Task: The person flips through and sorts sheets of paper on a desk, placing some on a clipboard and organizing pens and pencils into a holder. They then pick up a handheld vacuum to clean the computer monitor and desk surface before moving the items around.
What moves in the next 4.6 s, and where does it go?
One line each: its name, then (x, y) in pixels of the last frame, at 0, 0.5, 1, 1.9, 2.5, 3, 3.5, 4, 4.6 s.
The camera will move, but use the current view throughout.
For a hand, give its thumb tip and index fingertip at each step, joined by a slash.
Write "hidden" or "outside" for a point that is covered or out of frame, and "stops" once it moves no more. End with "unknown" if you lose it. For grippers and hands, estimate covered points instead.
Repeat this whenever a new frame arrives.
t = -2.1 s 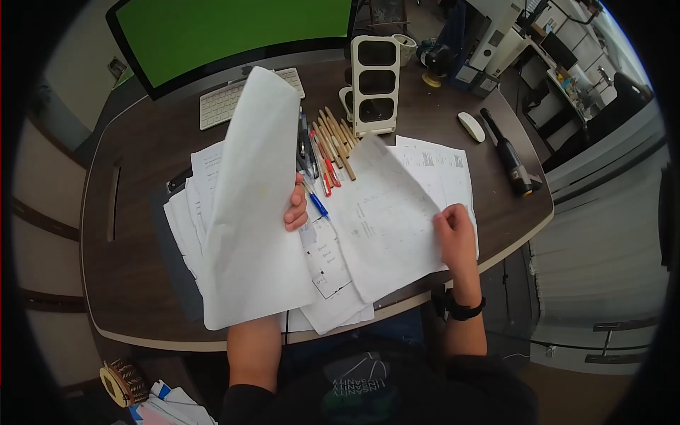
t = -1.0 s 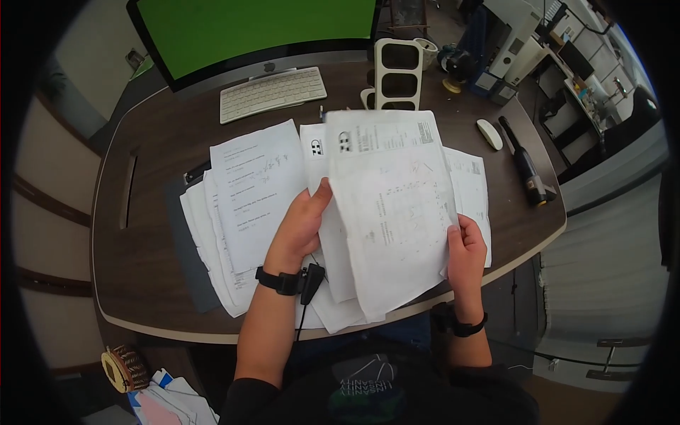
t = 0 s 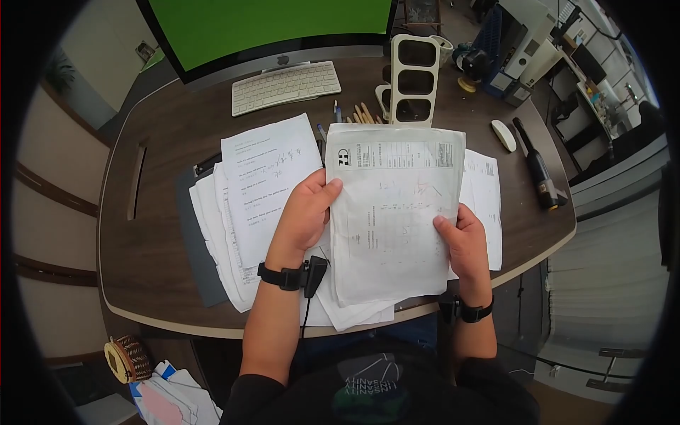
stack of white papers: (393, 212) (394, 213) (371, 198) (329, 221) (381, 216) (380, 209) (383, 210) (385, 204) (383, 203)
sheet with faint drawing and red marks: (393, 212) (394, 213) (371, 193) (327, 215) (381, 216) hidden hidden hidden hidden
creased sheet with pencil notes: (465, 191) (465, 191) (465, 191) (447, 207) (508, 173) (387, 208) (378, 207) (382, 202) (384, 200)
left hand: (338, 179)/(352, 174) (336, 176)/(353, 174) (325, 175)/(335, 162) (331, 184)/(343, 184) (337, 186)/(347, 180) (329, 170)/(350, 171) (342, 176)/(355, 170) (335, 174)/(351, 168) (333, 175)/(344, 166)
right hand: (439, 216)/(435, 205) (442, 212)/(433, 205) (479, 202)/(473, 200) (475, 221)/(482, 221) (541, 208)/(543, 199) (440, 223)/(447, 205) (433, 223)/(441, 205) (433, 214)/(432, 210) (442, 209)/(440, 203)

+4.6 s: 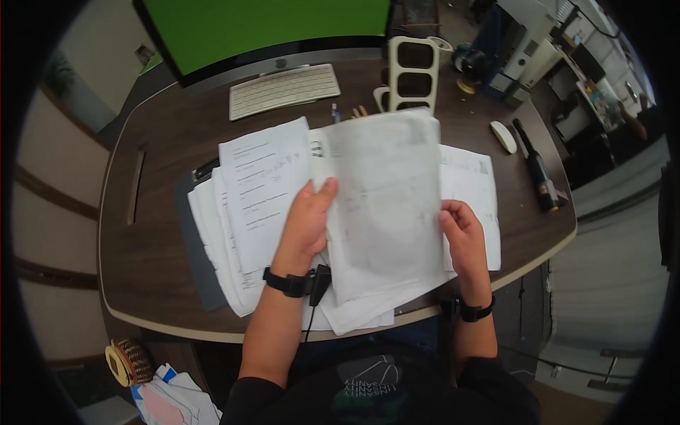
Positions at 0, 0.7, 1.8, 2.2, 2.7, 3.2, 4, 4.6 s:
stack of white papers: (382, 207) (314, 231) (384, 215) (386, 214) (388, 213) (263, 203) (281, 200) (293, 199)
sheet with logo and sparse print: (470, 191) (466, 209) (385, 214) (388, 214) (387, 215) hidden hidden hidden
floor plan sheet with red writing: hidden hidden hidden hidden hidden (428, 229) (435, 213) (458, 234)
left hand: (332, 180)/(343, 171) (315, 178)/(344, 182) (340, 179)/(351, 178) (335, 181)/(351, 176) (351, 190)/(357, 180) (257, 177)/(304, 170) (266, 177)/(320, 176) (274, 178)/(326, 180)
right hand: (442, 213)/(440, 206) (485, 223)/(504, 215) (427, 227)/(423, 218) (439, 212)/(442, 198) (432, 217)/(429, 206) (447, 216)/(449, 211) (459, 221)/(464, 231) (476, 230)/(490, 239)

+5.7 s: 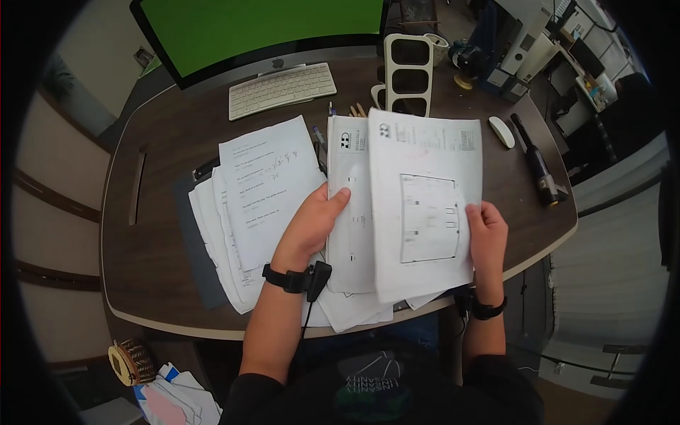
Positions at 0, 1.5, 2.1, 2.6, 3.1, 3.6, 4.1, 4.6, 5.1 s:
stack of white papers: (367, 207) (363, 192) (325, 200) (363, 196) (378, 204) (382, 201) (380, 198) (372, 189) (312, 191)
floor plan sheet with red writing: (425, 205) (366, 192) (322, 194) (365, 196) hidden hidden hidden hidden hidden
floor plan sheet with black blot: (439, 222) (439, 222) (446, 227) (506, 178) (408, 201) (387, 201) (382, 198) (372, 189) (307, 191)
left hand: (347, 189)/(355, 183) (321, 174)/(333, 168) (321, 178)/(346, 178) (335, 185)/(339, 177) (344, 181)/(351, 178) (351, 188)/(352, 178) (346, 192)/(350, 176) (333, 185)/(342, 171) (297, 175)/(308, 160)
right hand: (471, 205)/(466, 206) (457, 194)/(458, 191) (470, 213)/(474, 213) (545, 193)/(535, 193) (457, 199)/(450, 197) (438, 203)/(432, 198) (438, 196)/(439, 188) (435, 202)/(428, 199) (419, 231)/(427, 228)

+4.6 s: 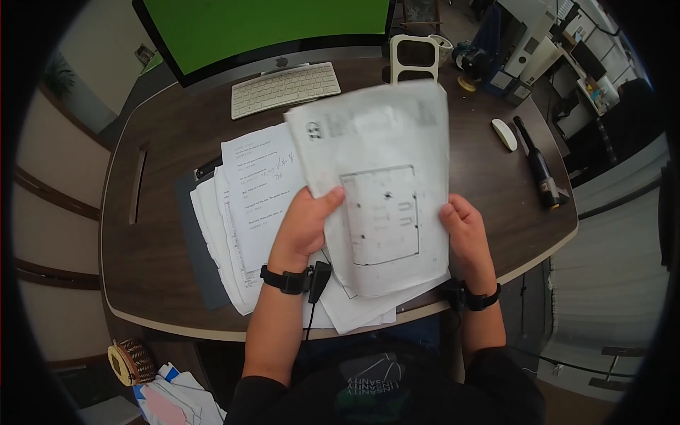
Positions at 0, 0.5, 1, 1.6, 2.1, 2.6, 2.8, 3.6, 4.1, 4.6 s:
stack of white papers: (377, 191) (317, 192) (346, 194) (363, 194) (371, 202) (380, 198) (382, 197) (388, 200) (297, 177) (296, 186)
floor plan sheet with black blot: (377, 191) (311, 192) (340, 194) (362, 194) hidden hidden hidden hidden hidden hidden
wrinkled sheet with faint diagram: hidden (413, 231) (453, 223) (532, 155) (404, 196) (388, 193) (385, 195) (389, 200) (286, 172) (270, 171)
floor plan sheet with torn edges: (361, 309) (361, 309) (361, 309) (361, 309) (361, 309) (361, 309) (361, 309) (361, 309) (361, 309) (387, 257)
left hand: (338, 186)/(346, 172) (302, 176)/(314, 161) (316, 177)/(327, 162) (330, 185)/(337, 173) (336, 182)/(347, 176) (348, 196)/(350, 175) (352, 201)/(354, 179) (359, 212)/(363, 189) (278, 182)/(286, 156) (273, 179)/(291, 158)
right hand: (439, 205)/(432, 201) (422, 233)/(430, 230) (497, 215)/(497, 218) (576, 206)/(568, 200) (461, 206)/(458, 209) (446, 204)/(445, 204) (444, 206)/(444, 204) (436, 210)/(429, 203) (423, 229)/(431, 220) (429, 237)/(434, 240)

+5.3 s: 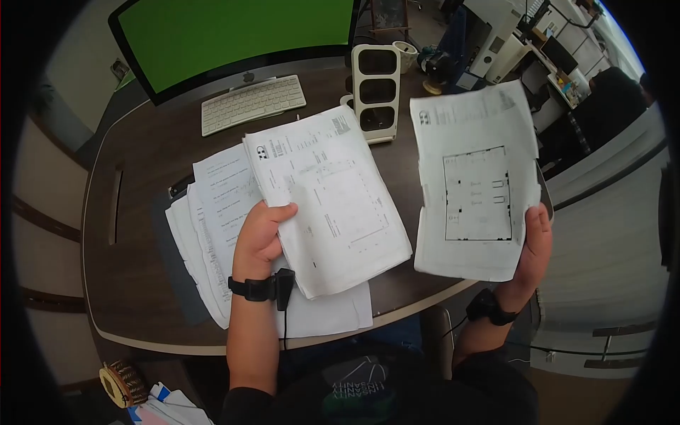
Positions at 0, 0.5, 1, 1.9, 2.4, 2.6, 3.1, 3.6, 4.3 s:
stack of white papers: (327, 202) (336, 210) (350, 212) (362, 207) (399, 221) (390, 234) (379, 238) (377, 238) (363, 259)
floor plan sheet with torn edges: (475, 186) (430, 211) (329, 209) (311, 225) (386, 221) (388, 231) (392, 232) hidden hidden
text sheet with handwritten scribble: (226, 202) (226, 202) (226, 202) (226, 202) (253, 210) (255, 208) (249, 208) (373, 235) (368, 258)
left hand: (296, 205)/(303, 186) (315, 212)/(323, 194) (295, 187)/(323, 188) (324, 215)/(329, 204) (233, 272)/(210, 268) (237, 272)/(218, 267) (218, 287)/(218, 277) (338, 309)/(331, 294) (315, 258)/(317, 244)
right hand: (533, 207)/(520, 198) (529, 214)/(499, 178) (429, 208)/(424, 212) (401, 214)/(394, 207) (432, 221)/(419, 215) (421, 232)/(413, 228) (411, 237)/(406, 232) (410, 236)/(404, 232) (397, 263)/(390, 255)

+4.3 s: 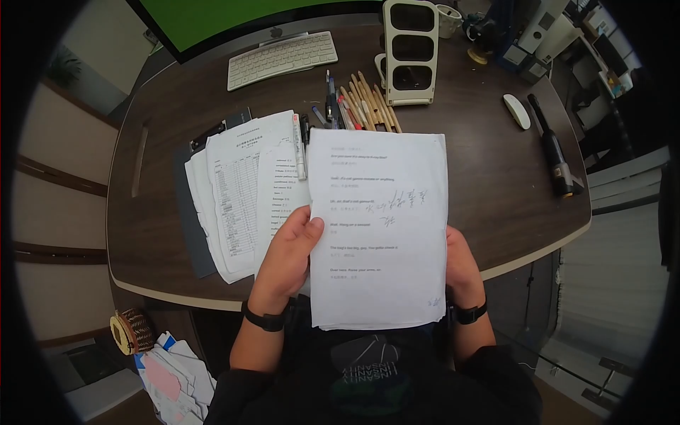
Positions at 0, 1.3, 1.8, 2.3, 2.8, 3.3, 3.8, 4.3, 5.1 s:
stack of white papers: (378, 228) (373, 221) (407, 214) (404, 216) (395, 216) (369, 227) stops
text sheet with handwritten scribble: (378, 228) (369, 222) (405, 214) (402, 216) hidden hidden hidden hidden hidden
sheet with printed word list: (282, 202) (282, 202) (298, 223) (237, 224) (342, 216) (364, 234) (364, 228) (358, 229) (367, 233)
left hand: (322, 221)/(329, 206) (321, 250)/(323, 232) (265, 240)/(256, 238) (187, 246)/(188, 244) (279, 251)/(282, 239) (313, 260)/(305, 232) (320, 252)/(318, 233) (319, 253)/(316, 218) (318, 249)/(313, 213)
right hand: (416, 239)/(410, 229) (418, 228)/(412, 214) (444, 220)/(439, 207) (442, 220)/(436, 208) (405, 225)/(400, 214) (405, 226)/(399, 217) (406, 225)/(400, 218) (405, 228)/(399, 220) (426, 217)/(402, 212)

